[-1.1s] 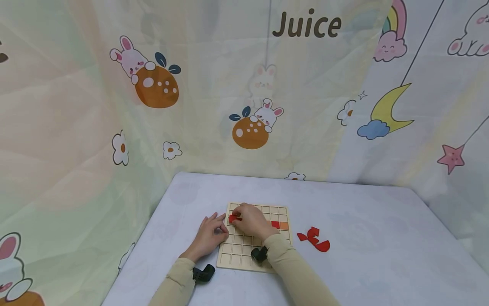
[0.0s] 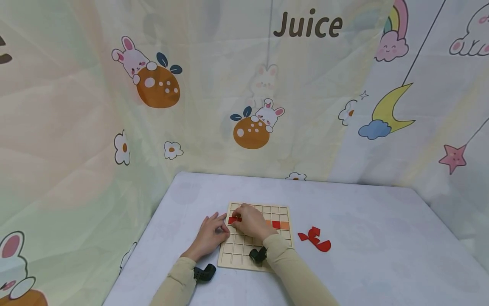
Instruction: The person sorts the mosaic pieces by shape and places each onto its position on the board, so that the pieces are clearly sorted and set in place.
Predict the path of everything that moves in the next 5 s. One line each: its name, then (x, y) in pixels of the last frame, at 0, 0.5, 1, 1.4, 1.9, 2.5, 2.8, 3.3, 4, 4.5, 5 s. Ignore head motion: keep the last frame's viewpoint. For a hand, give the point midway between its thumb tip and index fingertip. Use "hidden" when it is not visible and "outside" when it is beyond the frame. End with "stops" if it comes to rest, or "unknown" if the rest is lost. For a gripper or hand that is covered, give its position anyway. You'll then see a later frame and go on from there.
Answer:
red quarter-circle tile: (303, 236) (303, 236) (303, 236) (303, 236) (303, 236) (303, 236) (303, 235) (302, 233) (292, 229) (288, 232) (286, 233)
right hand: (234, 222) (241, 220) (260, 220) (279, 222) (303, 220) (307, 234) (307, 238) (305, 238) (294, 233) (290, 235) (289, 236)

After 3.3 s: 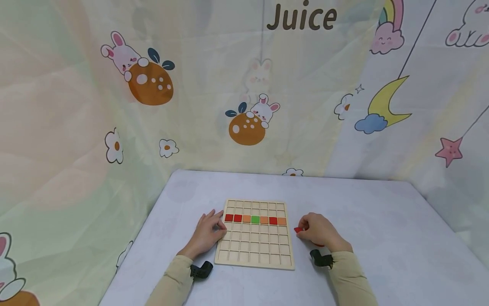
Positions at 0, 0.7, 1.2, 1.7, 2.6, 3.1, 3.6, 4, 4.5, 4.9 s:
red quarter-circle tile: (299, 229) (288, 225) (285, 228) stops
right hand: (301, 234) (291, 229) (287, 231) (285, 232) (304, 219) (314, 222) (317, 228) (319, 229) (322, 228) (314, 222)

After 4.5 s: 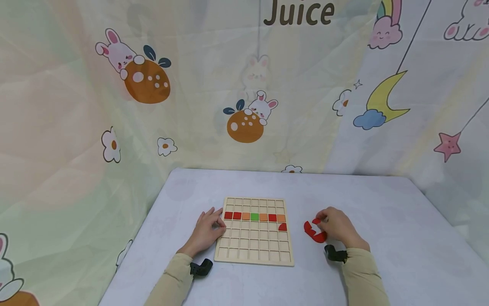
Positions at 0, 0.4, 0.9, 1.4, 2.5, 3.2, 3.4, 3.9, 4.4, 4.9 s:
red quarter-circle tile: (316, 221) (310, 216) (294, 217) (283, 220) (273, 226) stops
right hand: (321, 225) (313, 219) (296, 220) (285, 222) (275, 227) (293, 218) (301, 216) (308, 220) (313, 225) (312, 225)

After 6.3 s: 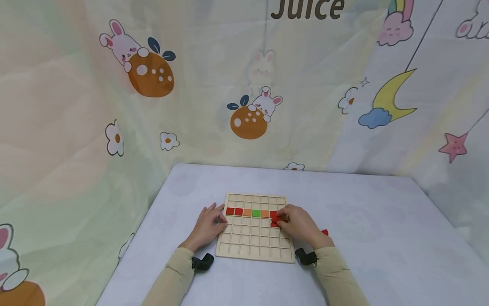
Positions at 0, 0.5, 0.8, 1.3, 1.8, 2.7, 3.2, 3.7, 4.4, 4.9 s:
red quarter-circle tile: (277, 218) (270, 220) (266, 222) stops
red quarter-circle tile: (313, 231) (313, 231) (313, 231) (313, 231) (313, 231) (313, 231) (310, 229) (310, 229) (301, 225) (292, 222)
right hand: (279, 222) (272, 223) (269, 224) (268, 224) (280, 220) (309, 219) (314, 231) (314, 233) (306, 227) (295, 224)

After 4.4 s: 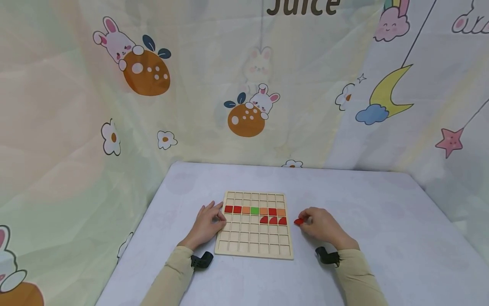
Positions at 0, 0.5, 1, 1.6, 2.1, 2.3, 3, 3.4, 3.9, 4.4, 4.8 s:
red quarter-circle tile: (299, 222) (290, 219) (279, 216) (267, 217) (259, 219) stops
right hand: (304, 224) (293, 221) (280, 219) (267, 220) (260, 220) (258, 220) (257, 220) (257, 220) (263, 222) (276, 221) (289, 220)

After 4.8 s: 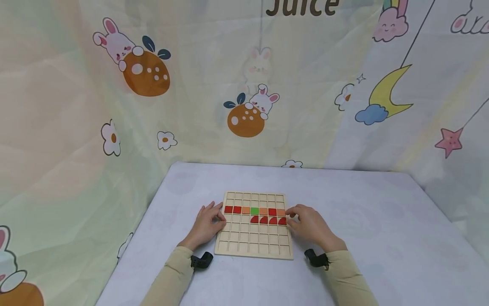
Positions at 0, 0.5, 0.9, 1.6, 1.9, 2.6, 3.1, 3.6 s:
red quarter-circle tile: (323, 230) (323, 230) (323, 230) (323, 229) (323, 229) (321, 222) (321, 221) (318, 217)
right hand: (289, 220) (304, 218) (315, 220) (327, 233) (327, 233) (326, 224) (324, 226) (323, 222)

